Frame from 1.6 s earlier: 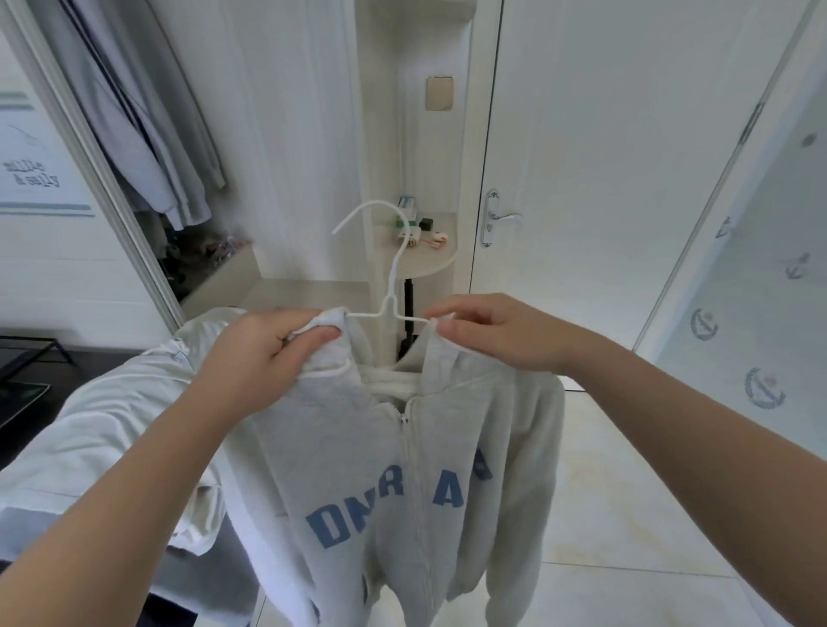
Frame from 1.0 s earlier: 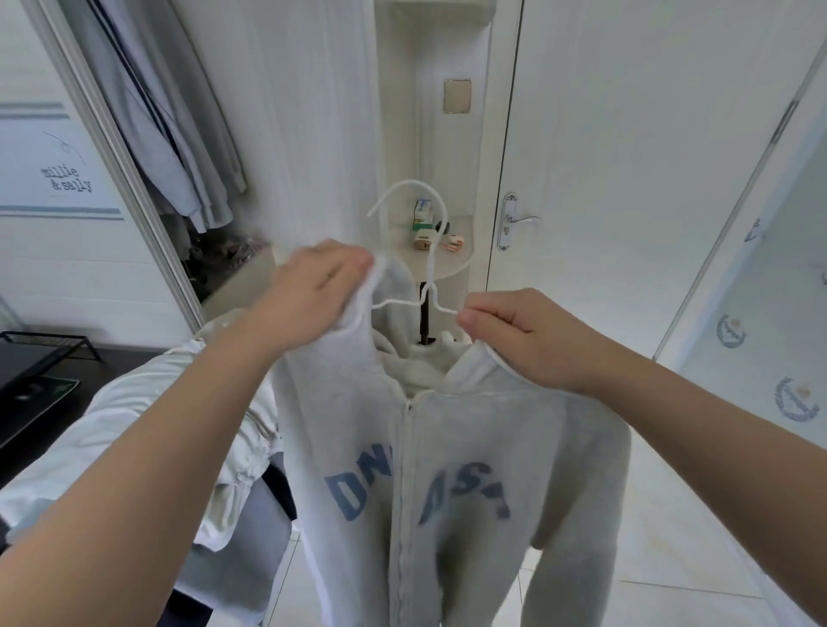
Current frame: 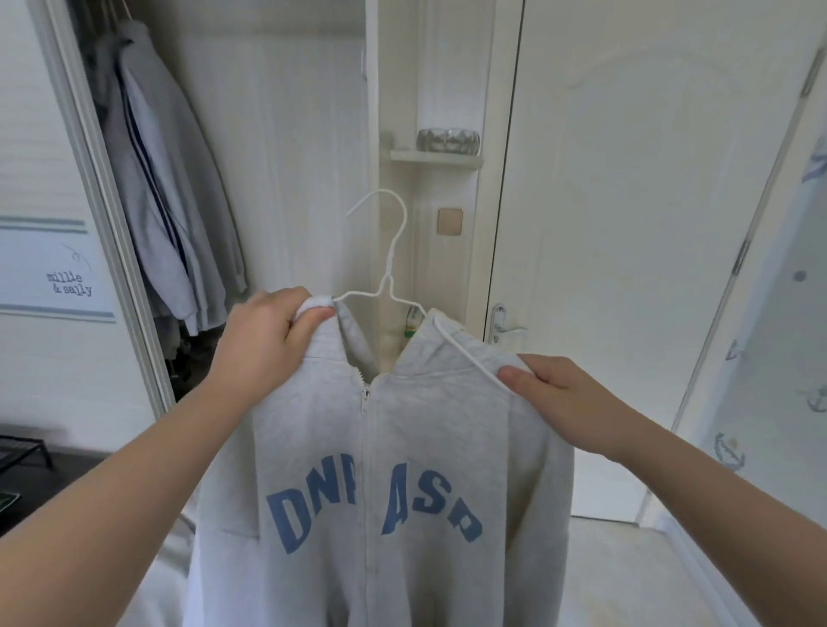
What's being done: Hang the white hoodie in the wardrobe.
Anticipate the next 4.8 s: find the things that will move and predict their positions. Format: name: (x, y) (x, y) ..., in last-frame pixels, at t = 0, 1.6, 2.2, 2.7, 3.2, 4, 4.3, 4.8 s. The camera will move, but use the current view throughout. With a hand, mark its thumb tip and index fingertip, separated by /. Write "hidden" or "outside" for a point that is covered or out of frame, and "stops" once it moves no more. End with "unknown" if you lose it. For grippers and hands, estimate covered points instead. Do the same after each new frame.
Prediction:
white zip hoodie with blue letters: (381, 491) (279, 165) (251, 176) (232, 153) (234, 143) (180, 157) (176, 161) (175, 163)
white wire hanger: (388, 284) (252, 7) (220, 78) (196, 42) (207, 18) (152, 42) (153, 48) (139, 49)
left hand: (326, 305)/(300, 333) (264, 115)/(251, 93) (230, 144)/(233, 135) (218, 127)/(216, 120) (205, 105)/(203, 100) (143, 132)/(145, 125) (137, 155)/(139, 139) (80, 165)/(59, 143)
right hand: (496, 365)/(491, 399) (271, 19)/(264, 29) (249, 91)/(250, 94) (233, 61)/(236, 67) (218, 26)/(224, 28) (150, 60)/(153, 59) (143, 60)/(151, 76) (90, 99)/(85, 60)

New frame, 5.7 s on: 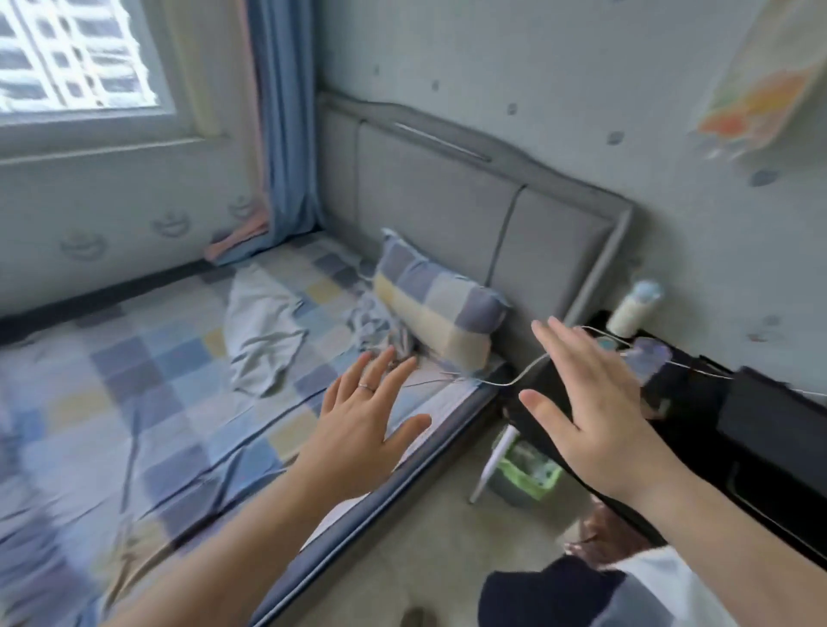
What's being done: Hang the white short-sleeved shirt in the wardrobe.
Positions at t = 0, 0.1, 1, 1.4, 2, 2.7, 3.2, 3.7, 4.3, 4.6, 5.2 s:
white short-sleeved shirt: (262, 330) (262, 330) (262, 330) (262, 330) (261, 336) (275, 356) (297, 343) (322, 350) (331, 337) (278, 345) (332, 336)
left hand: (426, 411)/(412, 353) (384, 405)/(374, 358) (256, 411)/(246, 406) (239, 410)/(227, 398) (242, 390)/(241, 396) (241, 324)/(245, 337) (276, 265)/(289, 262) (249, 288)/(249, 296) (263, 266)/(276, 256) (213, 264)/(225, 261) (292, 272)/(300, 283)
right hand: (528, 389)/(533, 324) (472, 378)/(474, 324) (291, 374)/(287, 359) (248, 397)/(245, 378) (265, 371)/(264, 375) (291, 321)/(290, 315) (300, 339)/(299, 328) (332, 295)/(319, 293) (325, 290)/(331, 288) (352, 302)/(358, 307) (290, 232)/(285, 234)

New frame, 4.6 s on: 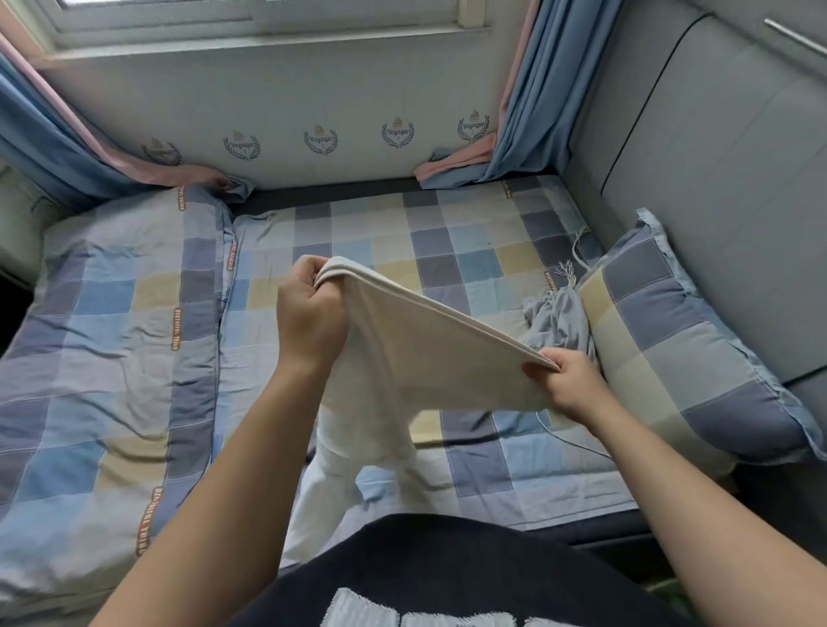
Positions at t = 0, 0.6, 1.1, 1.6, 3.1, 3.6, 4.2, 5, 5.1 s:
white short-sleeved shirt: (401, 375) (470, 403) (444, 398) (460, 358) (445, 398) (500, 368) (500, 385) (408, 419) (409, 409)
left hand: (328, 277)/(345, 277) (440, 317)/(446, 334) (472, 267)/(484, 293) (432, 250)/(451, 276) (409, 295)/(401, 290) (424, 337)/(419, 350) (438, 408)/(445, 387) (404, 332)/(418, 299) (372, 338)/(384, 326)
right hand: (523, 368)/(528, 381) (460, 256)/(450, 257) (457, 343)/(492, 326) (509, 381)/(509, 388) (479, 306)/(487, 326) (547, 260)/(532, 280) (582, 315)/(550, 317) (455, 348)/(472, 353) (463, 322)/(494, 337)

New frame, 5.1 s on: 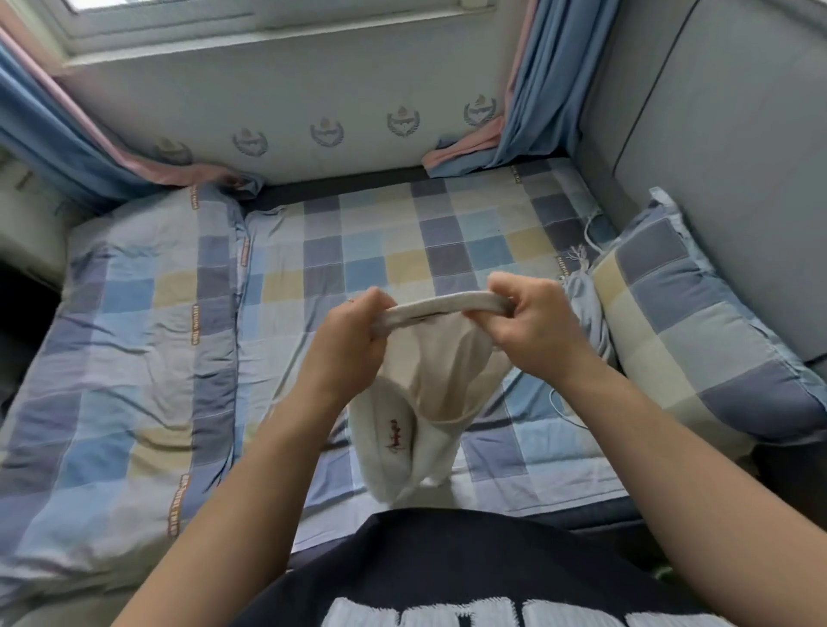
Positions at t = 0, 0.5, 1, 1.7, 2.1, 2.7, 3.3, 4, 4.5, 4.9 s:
white short-sleeved shirt: (420, 394) (433, 407) (312, 570) hidden hidden hidden hidden hidden hidden hidden
left hand: (380, 324)/(391, 313) (347, 350)/(360, 357) (308, 424)/(301, 426) unknown
right hand: (469, 306)/(499, 320) (578, 390)/(563, 381) outside unknown

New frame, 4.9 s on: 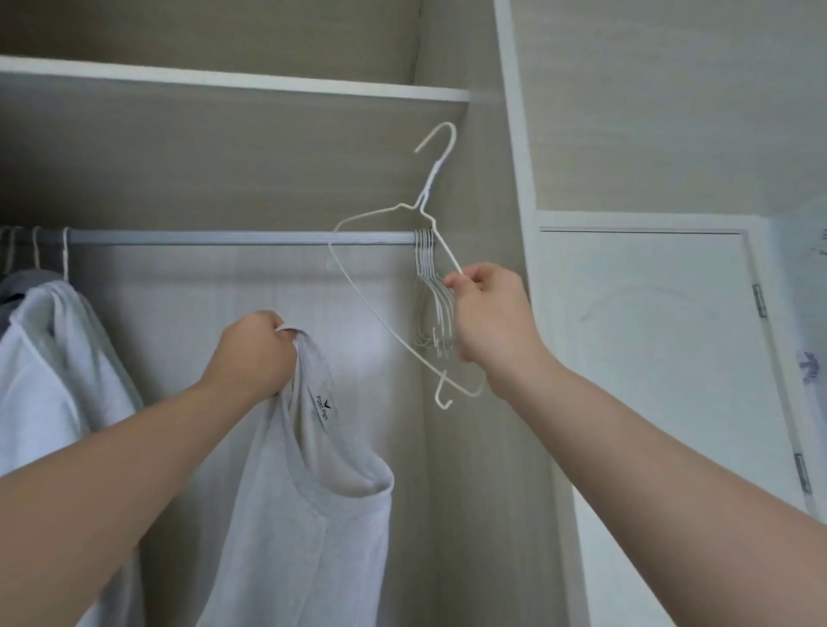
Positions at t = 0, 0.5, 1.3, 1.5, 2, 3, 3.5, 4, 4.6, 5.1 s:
white short-sleeved shirt: (304, 517) outside hidden hidden hidden hidden hidden hidden hidden hidden
white wire hanger: (413, 259) outside hidden hidden hidden hidden hidden hidden hidden hidden
left hand: (278, 327)/(280, 351) (371, 379)/(376, 431) unknown
right hand: (461, 276)/(443, 282) outside unknown

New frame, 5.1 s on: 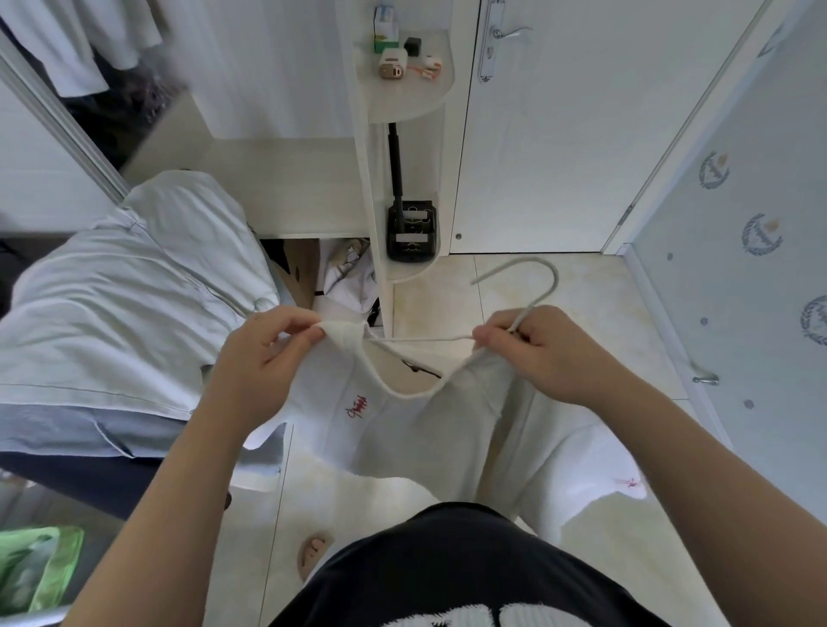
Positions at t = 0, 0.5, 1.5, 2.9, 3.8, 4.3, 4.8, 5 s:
white short-sleeved shirt: (426, 427) (420, 405) (425, 415) (405, 345) outside outside outside outside
white wire hanger: (478, 343) (490, 320) (468, 329) (380, 235) outside outside outside outside
left hand: (318, 329)/(328, 332) (306, 354)/(312, 341) (347, 336)/(356, 331) (274, 272)/(291, 271) outside outside outside outside
right hand: (474, 331)/(477, 355) (486, 306)/(493, 339) (464, 321)/(467, 346) (521, 289)/(529, 257) outside outside outside outside

